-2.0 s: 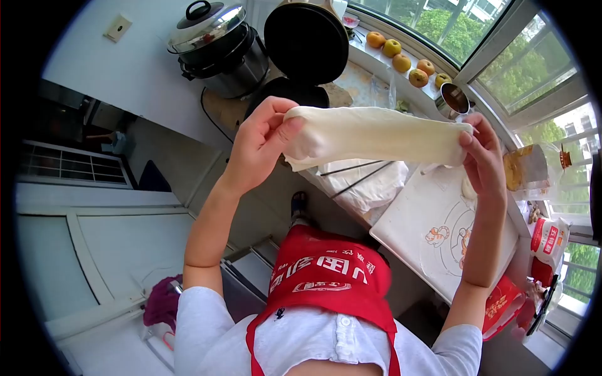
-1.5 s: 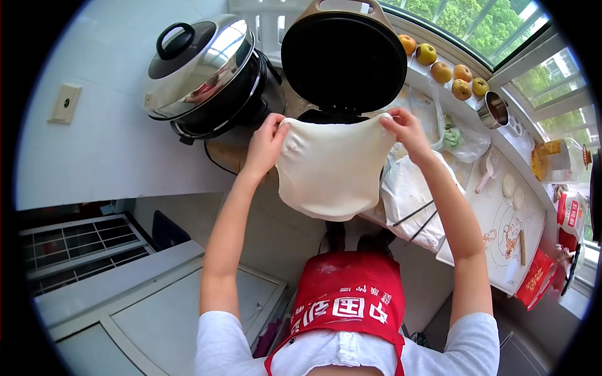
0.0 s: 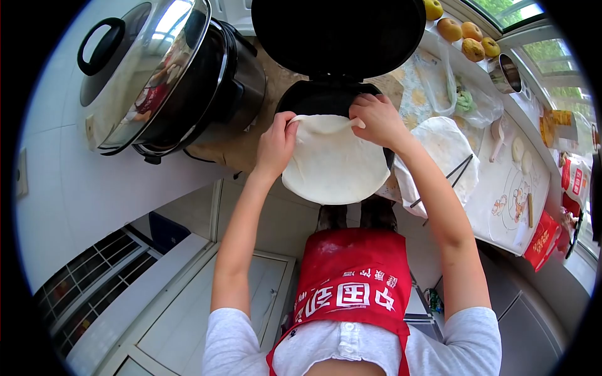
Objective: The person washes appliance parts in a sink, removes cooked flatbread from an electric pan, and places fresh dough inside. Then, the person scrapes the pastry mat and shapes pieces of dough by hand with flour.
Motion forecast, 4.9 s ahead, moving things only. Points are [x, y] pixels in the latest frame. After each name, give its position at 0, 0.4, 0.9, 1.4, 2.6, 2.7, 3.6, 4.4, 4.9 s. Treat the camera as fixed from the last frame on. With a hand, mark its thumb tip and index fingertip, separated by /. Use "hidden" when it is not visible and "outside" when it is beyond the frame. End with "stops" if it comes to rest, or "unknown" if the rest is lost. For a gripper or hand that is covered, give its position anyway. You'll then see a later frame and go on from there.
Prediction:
thin rolled dough sheet: [334, 162] [345, 228] [335, 149] [338, 144] [333, 146] [332, 146] [337, 148] [345, 143] [342, 150]
left hand: [296, 123]/[292, 117] [285, 243]/[278, 237] [291, 114]/[286, 97] [332, 147]/[329, 121] [322, 138]/[314, 114] [317, 134]/[309, 110] [286, 105]/[280, 103] [339, 156]/[340, 139] [317, 215]/[308, 206]
right hand: [360, 123]/[359, 115] [415, 223]/[418, 211] [360, 108]/[355, 89] [349, 152]/[349, 126] [341, 142]/[345, 117] [342, 140]/[345, 117] [309, 113]/[306, 108] [367, 171]/[378, 149] [384, 187]/[392, 174]

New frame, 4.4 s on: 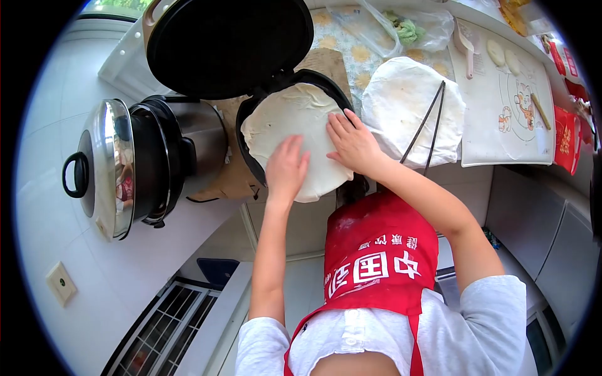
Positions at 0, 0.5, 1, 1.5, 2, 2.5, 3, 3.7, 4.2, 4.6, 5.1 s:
left hand: [299, 151]/[291, 136] [310, 210]/[298, 205] [303, 197]/[302, 199] [282, 192]/[280, 196] [284, 163]/[280, 157] [285, 148]/[279, 140] [286, 155]/[278, 139] [304, 175]/[303, 168] [315, 179]/[314, 169] [324, 194]/[322, 186] [310, 168]/[298, 146]
right hand: [335, 151]/[335, 125] [357, 159]/[363, 141] [357, 147]/[362, 143] [349, 134]/[350, 131] [327, 129]/[320, 124] [319, 126]/[315, 123] [322, 149]/[317, 127] [343, 168]/[345, 167] [337, 173]/[340, 171] [334, 167]/[337, 163] [321, 177]/[320, 144]

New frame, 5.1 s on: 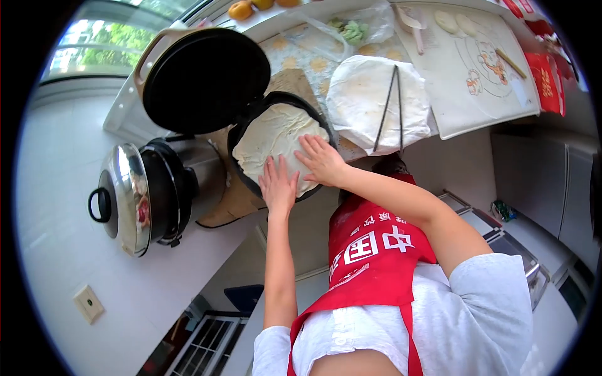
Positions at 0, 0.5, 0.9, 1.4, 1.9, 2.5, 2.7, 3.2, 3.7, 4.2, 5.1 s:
thin rolled dough sheet: [277, 144] [290, 146] [288, 148] [288, 148] [288, 148] hidden hidden hidden hidden hidden hidden
electric pan's hinged lid: [205, 81] [205, 81] [205, 81] [205, 86] [264, 145] [280, 146] stops
white plastic dough scraper: [520, 92] [520, 92] [520, 92] [520, 92] [520, 92] [520, 92] [520, 92] [520, 92] [519, 96] [499, 99] [468, 112]
left hand: [295, 175]/[280, 158] [290, 144]/[283, 126] [228, 107]/[211, 90] [160, 40]/[152, 35] [294, 199]/[289, 189] [375, 189]/[364, 180] [432, 154]/[430, 147] [485, 140]/[482, 134] [490, 137]/[481, 136] [489, 123]/[489, 127] [485, 128]/[485, 129]
right hand: [305, 180]/[298, 152] [311, 190]/[309, 165] [331, 180]/[331, 158] [394, 162]/[395, 149] [431, 138]/[428, 128] [499, 128]/[498, 121] [506, 144]/[504, 133] [517, 97]/[518, 89] [524, 96]/[523, 93] [507, 100]/[507, 97] [480, 109]/[478, 104]

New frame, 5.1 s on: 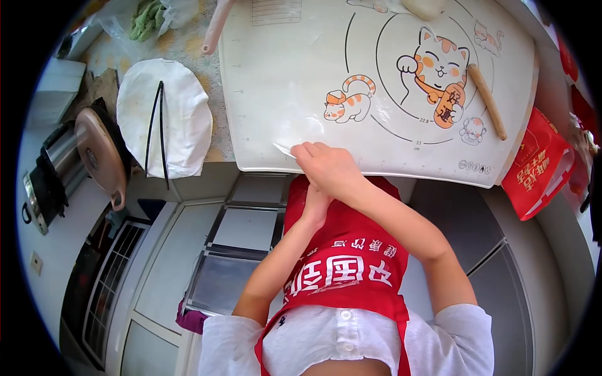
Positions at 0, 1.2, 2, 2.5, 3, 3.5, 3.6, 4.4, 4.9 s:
white plastic dough scraper: [287, 151] [465, 110] [451, 79] [405, 73] [395, 94] [395, 94] [395, 94] [392, 90] [397, 86]
left hand: [333, 175]/[340, 173] [318, 139]/[321, 126] [332, 93]/[317, 66] [324, 92]/[304, 69] [325, 92]/[306, 69] [326, 93]/[307, 70] [326, 94]/[308, 70] [317, 95]/[296, 71] [296, 97]/[271, 74]
right hand: [307, 159]/[308, 149] [459, 126]/[469, 114] [447, 107]/[457, 96] [419, 87]/[429, 73] [466, 103]/[483, 95] [437, 234]/[440, 221] [432, 230]/[434, 213] [405, 135]/[412, 109] [413, 104]/[417, 82]

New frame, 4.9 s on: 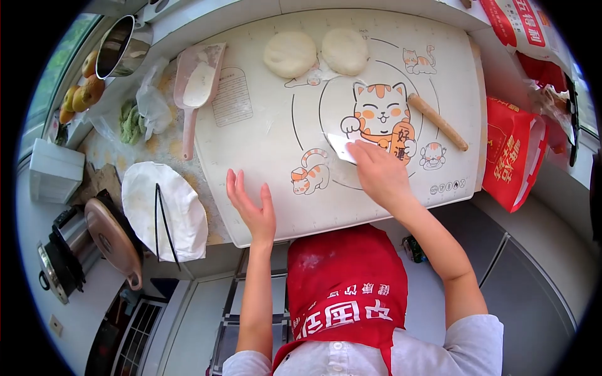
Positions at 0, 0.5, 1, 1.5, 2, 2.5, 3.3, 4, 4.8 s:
white plastic dough scraper: [346, 148] [393, 148] [423, 85] [329, 103] [325, 148] [326, 145] [224, 105] [330, 168] [411, 156]
round dough piece: [345, 51] [349, 52] [364, 83] [329, 215] [293, 213] [290, 209] [289, 208] [298, 211] [328, 168]
left hand: [264, 185]/[240, 170] [349, 38]/[333, 17] [357, 88]/[364, 75] [325, 213]/[320, 198] [288, 217]/[283, 207] [277, 215]/[271, 206] [278, 211]/[274, 199] [295, 218]/[295, 205] [333, 179]/[319, 145]
right hand: [360, 161]/[357, 142] [403, 156]/[403, 146] [426, 92]/[426, 85] [348, 107]/[330, 96] [347, 150]/[336, 138] [334, 151]/[321, 147] [250, 124]/[237, 117] [356, 170]/[342, 163] [418, 154]/[425, 137]

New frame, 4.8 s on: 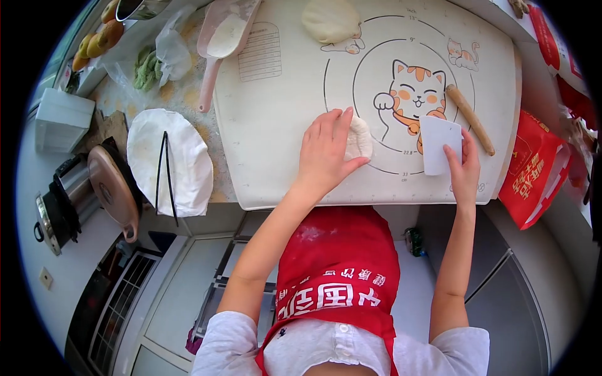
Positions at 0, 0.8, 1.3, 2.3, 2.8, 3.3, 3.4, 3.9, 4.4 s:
round dough piece: [352, 140] [340, 145] [328, 164] [258, 202] [271, 197] [302, 190] [316, 184] [356, 129] [349, 123]
left hand: [357, 152]/[350, 112] [334, 157]/[321, 136] [298, 156]/[326, 143] [252, 212]/[255, 189] [263, 204]/[267, 182] [295, 193]/[300, 173] [309, 185]/[314, 168] [330, 139]/[332, 126] [307, 161]/[307, 139]
right hand: [449, 145]/[458, 130] [348, 158]/[359, 148] [349, 166]/[361, 143] [222, 41]/[220, 42] [344, 143]/[338, 124] [352, 174]/[348, 151] [361, 168]/[363, 148] [372, 131]/[376, 117] [333, 142]/[339, 109]

